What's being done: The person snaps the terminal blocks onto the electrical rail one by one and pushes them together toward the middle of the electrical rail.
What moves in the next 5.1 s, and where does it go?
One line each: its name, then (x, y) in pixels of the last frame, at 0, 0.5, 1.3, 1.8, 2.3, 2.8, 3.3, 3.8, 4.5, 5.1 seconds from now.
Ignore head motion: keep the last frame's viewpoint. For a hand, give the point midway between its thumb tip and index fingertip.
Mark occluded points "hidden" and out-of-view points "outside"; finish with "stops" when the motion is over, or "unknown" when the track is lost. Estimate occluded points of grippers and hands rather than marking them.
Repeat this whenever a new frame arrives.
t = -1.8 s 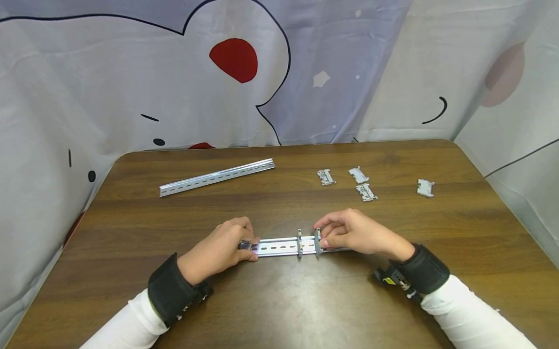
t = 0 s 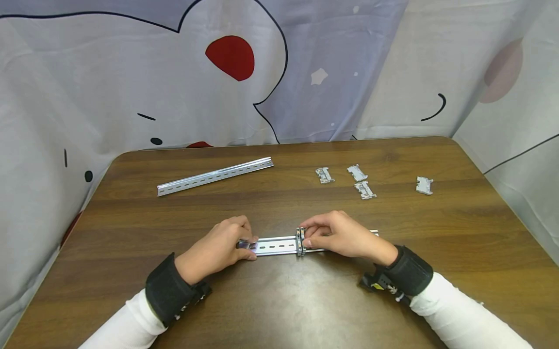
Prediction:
right hand: (298, 235) (297, 235) (305, 230) (325, 214) (351, 196) (382, 181) (401, 179) (408, 182) (410, 190) (420, 180)

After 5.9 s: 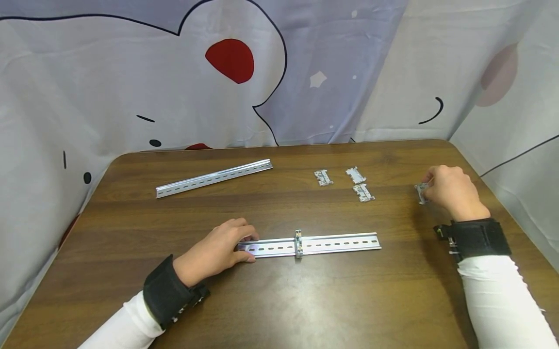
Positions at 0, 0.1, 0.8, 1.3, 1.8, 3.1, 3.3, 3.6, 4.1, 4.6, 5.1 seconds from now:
gray terminal block: (421, 193) (420, 193) (417, 193) (413, 196) (408, 201) (386, 226) (384, 232) (382, 238) stops
right hand: (419, 187) (418, 188) (409, 189) (404, 192) (399, 196) (378, 219) (375, 225) (374, 230) (377, 229) (377, 227) (369, 230)

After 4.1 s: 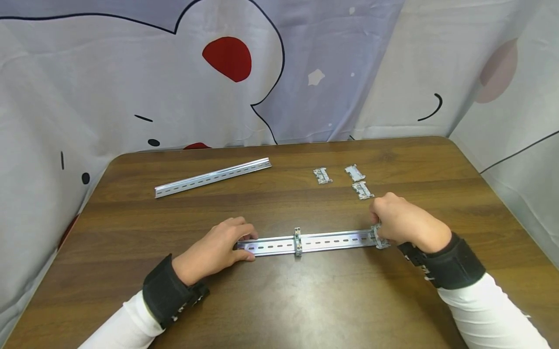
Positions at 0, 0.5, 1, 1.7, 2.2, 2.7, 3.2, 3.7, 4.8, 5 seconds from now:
gray terminal block: (380, 236) (378, 236) (378, 235) (378, 234) (378, 235) (374, 234) (368, 236) (361, 237) (344, 239) (340, 239)
right hand: (377, 227) (376, 225) (369, 228) (374, 229) (374, 230) (371, 231) (365, 231) (357, 233) (340, 233) (336, 233)

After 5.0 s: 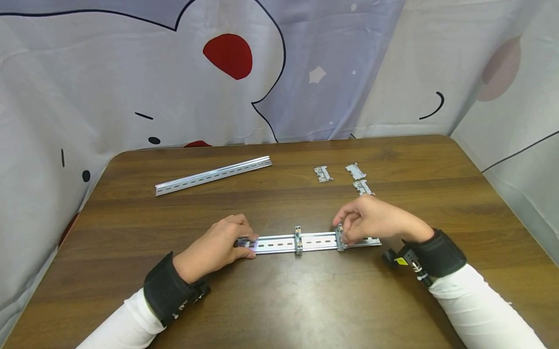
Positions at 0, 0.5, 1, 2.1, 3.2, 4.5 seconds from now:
slotted metal DIN rail: (309, 241) (310, 243) (310, 243) (309, 243) (311, 247) (284, 207)
gray terminal block: (300, 240) (300, 240) (300, 240) (300, 240) (300, 240) (274, 205)
gray terminal block: (341, 238) (330, 239) (318, 240) (303, 241) (303, 244) (277, 205)
gray terminal block: (297, 240) (297, 240) (297, 240) (297, 240) (297, 240) (270, 205)
left hand: (256, 246) (256, 247) (255, 247) (255, 247) (254, 249) (232, 211)
right hand: (337, 232) (325, 236) (314, 235) (298, 234) (360, 243) (335, 197)

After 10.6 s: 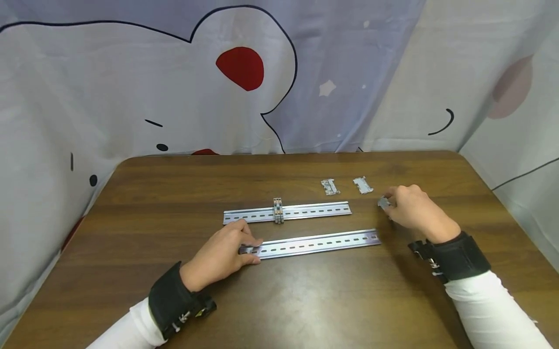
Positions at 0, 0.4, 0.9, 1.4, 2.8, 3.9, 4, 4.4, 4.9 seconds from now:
gray terminal block: (384, 204) (390, 213) (392, 227) (386, 237) (376, 235) (371, 238) stops
right hand: (379, 201) (384, 206) (384, 220) (378, 228) (368, 227) (362, 226) stops

